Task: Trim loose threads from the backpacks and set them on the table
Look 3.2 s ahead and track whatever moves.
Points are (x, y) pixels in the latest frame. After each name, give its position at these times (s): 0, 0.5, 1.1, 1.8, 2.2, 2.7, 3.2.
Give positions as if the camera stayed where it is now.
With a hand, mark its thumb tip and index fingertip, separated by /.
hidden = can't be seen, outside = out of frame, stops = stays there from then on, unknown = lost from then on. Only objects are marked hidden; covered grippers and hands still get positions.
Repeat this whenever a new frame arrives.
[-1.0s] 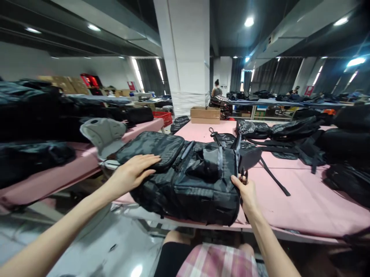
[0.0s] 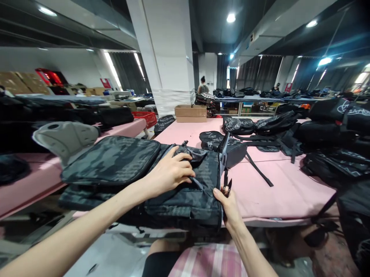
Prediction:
camouflage backpack with gray lining: (147, 183) (148, 180) (144, 187) (137, 199) (131, 198) (157, 175) (175, 183)
small thread snips: (227, 189) (226, 187) (226, 198) hidden hidden (250, 168) (192, 163)
left hand: (193, 179)/(194, 177) (206, 184)/(212, 185) (191, 171)/(199, 164) (194, 185)/(202, 176) (196, 187)/(203, 178) (168, 114)/(171, 118) unknown
right hand: (214, 189)/(216, 191) (213, 188)/(213, 189) (214, 197)/(219, 202) (221, 171)/(220, 169) (222, 170)/(220, 171) (234, 164)/(234, 159) (185, 159)/(174, 154)

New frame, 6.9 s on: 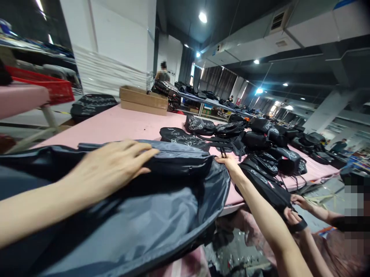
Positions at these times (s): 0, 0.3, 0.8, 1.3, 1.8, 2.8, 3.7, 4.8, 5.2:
camouflage backpack with gray lining: (121, 208) (116, 207) (110, 219) (122, 206) (127, 212) (130, 204) (131, 201) (126, 205) (125, 207)
small thread snips: (223, 155) (225, 163) (210, 149) (206, 150) (209, 154) (191, 147) (193, 150) (184, 150) (182, 148)
left hand: (150, 169)/(151, 155) (164, 145)/(158, 149) (194, 170)/(184, 174) (206, 175)/(207, 180) (148, 147)/(149, 150) (178, 155)/(179, 157) (178, 158)/(176, 160) (168, 151)/(170, 154) (168, 151)/(167, 153)
right hand: (214, 160)/(219, 162) (215, 170)/(220, 173) (203, 155)/(203, 157) (202, 156)/(201, 157) (204, 158)/(203, 161) (186, 157)/(187, 156) (186, 159)/(187, 160) (184, 154)/(188, 152) (182, 152)/(187, 150)

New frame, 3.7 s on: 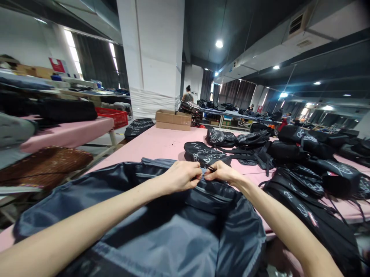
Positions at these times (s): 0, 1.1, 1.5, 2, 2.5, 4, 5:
camouflage backpack with gray lining: (153, 223) (149, 227) (148, 229) (150, 230) (160, 227) (152, 231) (156, 231)
small thread snips: (212, 168) (203, 169) (200, 167) (205, 168) (205, 169) (199, 167) (180, 164)
left hand: (197, 178)/(195, 179) (187, 170)/(189, 174) (187, 170)/(187, 172) (178, 159)/(175, 168) (190, 172)/(188, 169) (172, 200)/(172, 206) (169, 170)/(171, 172)
right hand: (205, 179)/(206, 180) (203, 173)/(207, 171) (201, 171)/(205, 169) (204, 170)/(209, 170) (206, 172)/(210, 171) (200, 168)/(203, 169) (182, 162)/(183, 163)

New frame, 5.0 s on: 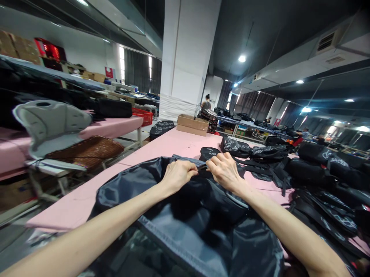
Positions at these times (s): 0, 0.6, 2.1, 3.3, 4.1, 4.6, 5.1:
camouflage backpack with gray lining: (182, 223) (180, 234) (180, 239) (186, 242) (183, 240) (184, 240) (179, 243)
small thread snips: (206, 167) (241, 184) (220, 202) (223, 216) (223, 218) (222, 215) (208, 192)
left hand: (196, 171)/(197, 173) (231, 213)/(234, 209) (191, 181)/(199, 181) (205, 187)/(203, 191) (195, 188)/(194, 193) (196, 181)/(196, 185) (191, 182)/(192, 190)
right hand: (208, 166)/(209, 167) (237, 188)/(242, 192) (227, 192)/(215, 190) (226, 205)/(222, 207) (225, 206)/(220, 207) (235, 203)/(218, 201) (210, 194)/(209, 191)

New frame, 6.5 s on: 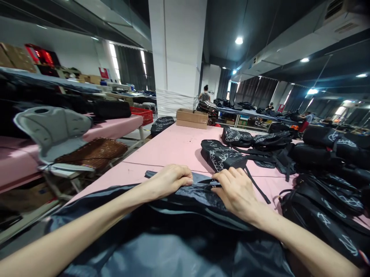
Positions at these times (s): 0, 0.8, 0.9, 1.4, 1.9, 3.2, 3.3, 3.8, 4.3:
camouflage backpack with gray lining: (173, 235) (169, 233) (169, 233) (169, 233) (176, 229) (156, 208) (182, 194) (188, 196) (192, 203)
small thread snips: (210, 182) (205, 182) (205, 181) (206, 184) (238, 181) (293, 177) (271, 194) (248, 184) (229, 198)
left hand: (193, 178)/(188, 186) (192, 177)/(188, 186) (192, 177)/(188, 185) (191, 177)/(188, 185) (193, 176)/(188, 184) (173, 138)/(163, 144) (172, 139)/(162, 149) (163, 156)/(161, 157) (183, 174)/(183, 173)
right hand: (214, 188)/(215, 180) (210, 183)/(211, 182) (211, 181)/(211, 181) (211, 186)/(208, 187) (235, 184)/(233, 179) (277, 172)/(270, 171) (257, 191)/(249, 181) (240, 185)/(236, 181) (231, 184)/(217, 176)

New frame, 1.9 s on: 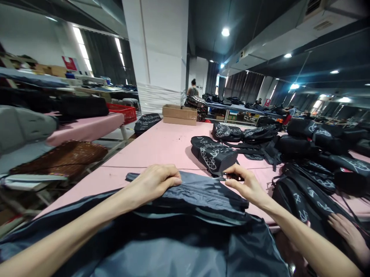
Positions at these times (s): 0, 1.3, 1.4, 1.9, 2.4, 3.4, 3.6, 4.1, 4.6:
camouflage backpack with gray lining: (165, 235) (142, 214) (171, 196) (177, 197) (182, 204) (177, 202) stops
small thread snips: (229, 177) (280, 169) (261, 188) (238, 179) (220, 195) (196, 172) (195, 173) (199, 173) (199, 174)
left hand: (181, 177)/(176, 185) (157, 137)/(145, 143) (156, 138)/(145, 150) (147, 156)/(144, 159) (171, 175)/(170, 174) (169, 168)/(167, 173) stops
right hand: (225, 181)/(224, 176) (266, 165)/(260, 165) (248, 186)/(240, 177) (230, 180)/(227, 177) (222, 181)/(207, 173) (199, 172)/(198, 169) (200, 171)/(198, 170) (202, 173)/(203, 172) (203, 173)/(203, 173)

